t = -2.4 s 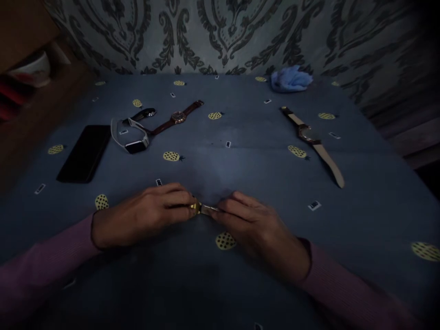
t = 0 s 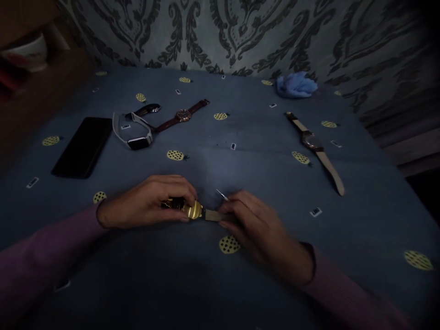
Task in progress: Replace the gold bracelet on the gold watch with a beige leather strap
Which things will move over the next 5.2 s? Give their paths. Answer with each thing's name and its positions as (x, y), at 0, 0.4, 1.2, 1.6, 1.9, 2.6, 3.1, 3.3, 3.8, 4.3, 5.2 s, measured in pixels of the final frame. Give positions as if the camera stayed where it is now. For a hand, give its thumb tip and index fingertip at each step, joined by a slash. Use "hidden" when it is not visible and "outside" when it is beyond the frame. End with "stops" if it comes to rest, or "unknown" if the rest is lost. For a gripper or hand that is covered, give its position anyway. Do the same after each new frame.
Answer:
thin metal spring bar tool: (222, 194) (219, 196) (219, 195) (218, 195) (218, 195) (215, 196) (212, 194) stops
right hand: (222, 217)/(222, 218) (222, 219)/(220, 220) (218, 217)/(218, 217) (219, 217)/(218, 218) (219, 216)/(218, 219) (219, 215)/(211, 213) (218, 215)/(215, 217) stops

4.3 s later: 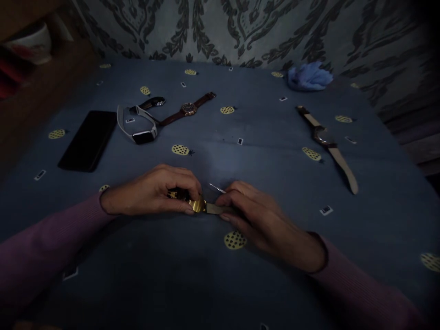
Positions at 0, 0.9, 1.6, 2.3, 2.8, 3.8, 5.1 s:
thin metal spring bar tool: (218, 189) (218, 189) (220, 188) (222, 186) (222, 186) (218, 195) (214, 200)
left hand: (198, 212)/(198, 208) (197, 211)/(196, 207) (197, 211)/(197, 208) (198, 210)/(198, 206) (197, 210)/(199, 206) (199, 211)/(198, 208) (199, 211)/(205, 217)
right hand: (222, 210)/(220, 212) (222, 210)/(220, 211) (224, 210)/(222, 211) (224, 208)/(221, 209) (223, 208)/(221, 209) (225, 207)/(207, 206) (225, 210)/(206, 212)

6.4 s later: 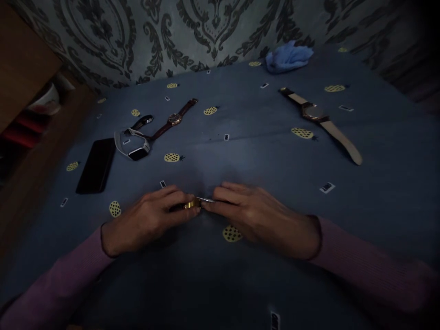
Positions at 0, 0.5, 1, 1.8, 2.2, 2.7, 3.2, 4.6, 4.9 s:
thin metal spring bar tool: (207, 200) (208, 202) (208, 204) (209, 206) (208, 208) (209, 208) (210, 206) (210, 211) (210, 210)
left hand: (187, 213)/(200, 212) (186, 213)/(200, 212) (187, 214)/(197, 214) (185, 214)/(198, 214) (185, 215)/(199, 212) (186, 215)/(200, 215) (186, 218)/(201, 218) (186, 218)/(196, 222) (185, 218)/(197, 222)

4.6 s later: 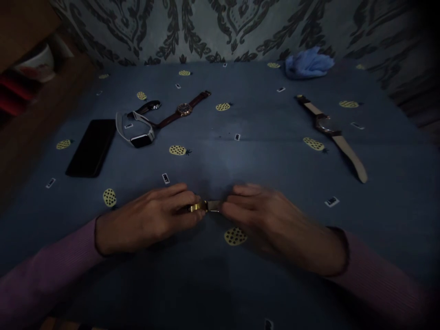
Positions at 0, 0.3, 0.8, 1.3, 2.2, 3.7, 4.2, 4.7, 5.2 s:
thin metal spring bar tool: (215, 211) (215, 211) (217, 210) (216, 209) (226, 186) (221, 186) stops
right hand: (234, 208)/(238, 232) (228, 207)/(236, 228) (230, 208)/(231, 225) (228, 211)/(234, 231) (233, 201)/(219, 197) (226, 202)/(227, 208) (226, 205)/(228, 208) (226, 202)/(226, 208) (227, 206)/(227, 209)

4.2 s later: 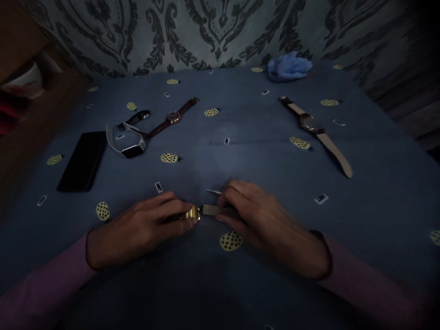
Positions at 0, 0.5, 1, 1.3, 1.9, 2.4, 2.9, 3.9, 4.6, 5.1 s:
left hand: (181, 225)/(199, 223) (180, 223)/(198, 223) (179, 221)/(197, 224) (177, 219)/(196, 224) (174, 219)/(196, 225) (175, 221)/(195, 226) (171, 219)/(192, 227) (175, 221)/(193, 229) stops
right hand: (220, 210)/(222, 213) (219, 207)/(219, 213) (220, 211)/(221, 214) (220, 211)/(222, 213) (220, 209)/(224, 211) (221, 211)/(225, 212) (221, 209)/(218, 210) (220, 213)/(214, 216) stops

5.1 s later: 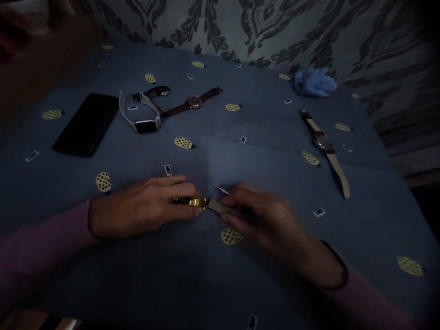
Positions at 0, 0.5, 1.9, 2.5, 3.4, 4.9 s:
left hand: (187, 204)/(201, 216) (187, 205)/(202, 216) (186, 204)/(199, 216) (188, 204)/(197, 215) (191, 205)/(200, 211) (203, 208)/(205, 195)

